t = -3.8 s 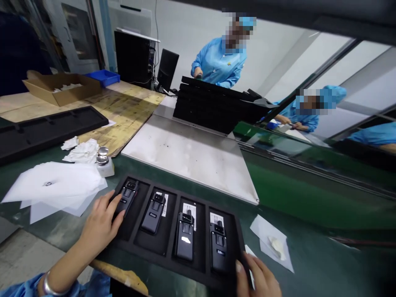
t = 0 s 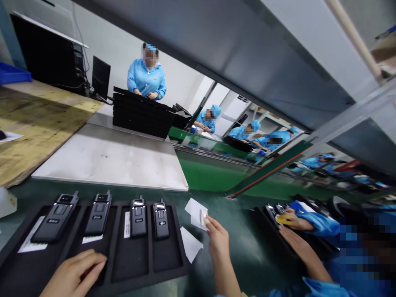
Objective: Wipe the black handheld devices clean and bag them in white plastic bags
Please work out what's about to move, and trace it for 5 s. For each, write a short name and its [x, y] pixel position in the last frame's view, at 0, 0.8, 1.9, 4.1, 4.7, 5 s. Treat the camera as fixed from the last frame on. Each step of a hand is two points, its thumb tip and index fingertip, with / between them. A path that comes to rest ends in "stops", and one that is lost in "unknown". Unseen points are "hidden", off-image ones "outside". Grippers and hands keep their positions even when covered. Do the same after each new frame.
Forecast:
black handheld radio: [56, 219] [56, 219] [38, 230] outside outside outside
small white wiping cloth: [204, 219] [120, 260] [47, 237] hidden outside outside
right hand: [204, 217]/[202, 217] [141, 248]/[135, 242] [82, 232]/[71, 223] unknown

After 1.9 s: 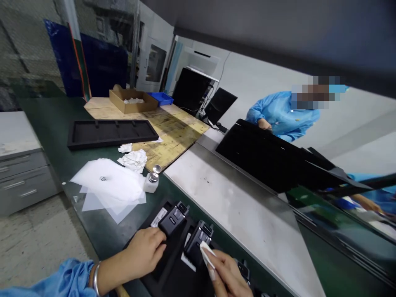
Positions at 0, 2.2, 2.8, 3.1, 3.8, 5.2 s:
black handheld radio: [173, 219] [167, 239] [163, 237] [163, 237] [187, 208] [178, 217]
black handheld radio: [198, 242] [198, 242] [198, 242] [198, 242] [198, 242] [207, 280]
small white wiping cloth: [207, 254] hidden [176, 231] [172, 227] [247, 295] [235, 275]
left hand: [167, 248]/[170, 247] [168, 251]/[170, 208] [164, 254]/[167, 209] [165, 251]/[169, 208] [188, 213]/[188, 187] outside/[228, 252]

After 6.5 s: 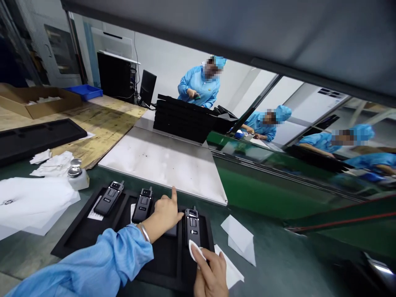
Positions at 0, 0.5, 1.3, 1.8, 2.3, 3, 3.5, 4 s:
black handheld radio: [171, 227] [169, 246] [166, 238] [164, 214] [166, 216] stops
black handheld radio: [192, 227] [192, 227] [192, 227] [192, 227] [210, 236] [206, 254] [206, 228] [198, 225]
small white wiping cloth: [196, 251] [177, 240] [189, 223] [211, 250] [224, 261] [218, 251] [235, 252] [217, 248]
left hand: [182, 213]/[173, 186] [165, 257]/[172, 213] [166, 249]/[169, 208] [194, 216]/[188, 190] [211, 249]/[213, 207] [204, 269]/[215, 225] [210, 242]/[203, 202] [192, 239]/[195, 235]
right hand: [204, 263]/[194, 247] [194, 245]/[179, 238] [199, 234]/[186, 225] [214, 259]/[209, 246] [227, 265]/[226, 255] [231, 255]/[214, 248] [239, 264]/[228, 248] [220, 256]/[217, 253]

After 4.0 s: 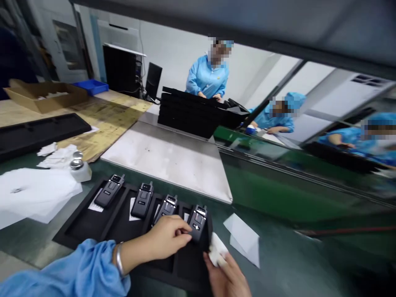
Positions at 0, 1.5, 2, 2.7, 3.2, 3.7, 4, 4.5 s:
black handheld radio: [197, 224] [187, 222] stops
small white wiping cloth: [217, 249] [128, 225] [115, 225] [108, 206] [80, 167] [75, 169] [119, 173] [120, 184]
left hand: [190, 237]/[193, 233] [118, 222]/[124, 219] [110, 217]/[121, 218] [104, 205]/[114, 197] [107, 223]/[110, 209] [113, 221]/[113, 208] [103, 221]/[110, 206] [102, 221]/[113, 205]
right hand: [219, 257]/[217, 254] [133, 222]/[138, 219] [121, 222]/[129, 214] [111, 218]/[108, 211] [89, 167]/[82, 168] [87, 165]/[73, 168] [126, 170]/[117, 171] [130, 181]/[119, 186]

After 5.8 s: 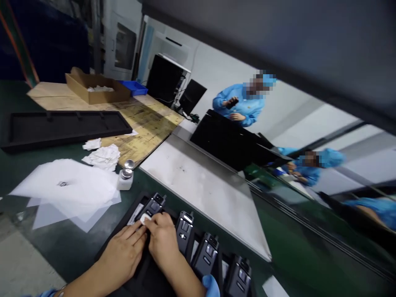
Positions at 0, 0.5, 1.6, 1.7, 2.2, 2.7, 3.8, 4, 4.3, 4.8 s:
small white wiping cloth: [145, 219] [189, 213] [184, 234] [184, 243] [228, 249] [223, 254] [243, 257] [253, 272] [270, 293] [256, 290]
left hand: [140, 244]/[150, 236] [180, 294]/[190, 260] [186, 286]/[189, 264] [186, 285]/[189, 264] outside/[213, 296] outside/[222, 288] outside outside outside outside
right hand: [151, 224]/[141, 219] [201, 215]/[189, 214] [197, 244]/[184, 236] [194, 245]/[180, 237] [238, 255]/[222, 249] [238, 257]/[223, 257] [256, 261]/[243, 259] [265, 274]/[252, 274] outside/[271, 292] outside/[251, 293]

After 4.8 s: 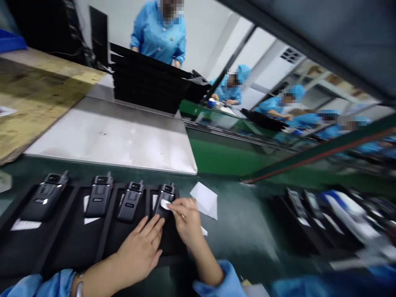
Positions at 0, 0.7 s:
small white wiping cloth: [166, 204] [207, 205]
right hand: [173, 209]/[161, 208] [215, 217]/[209, 204]

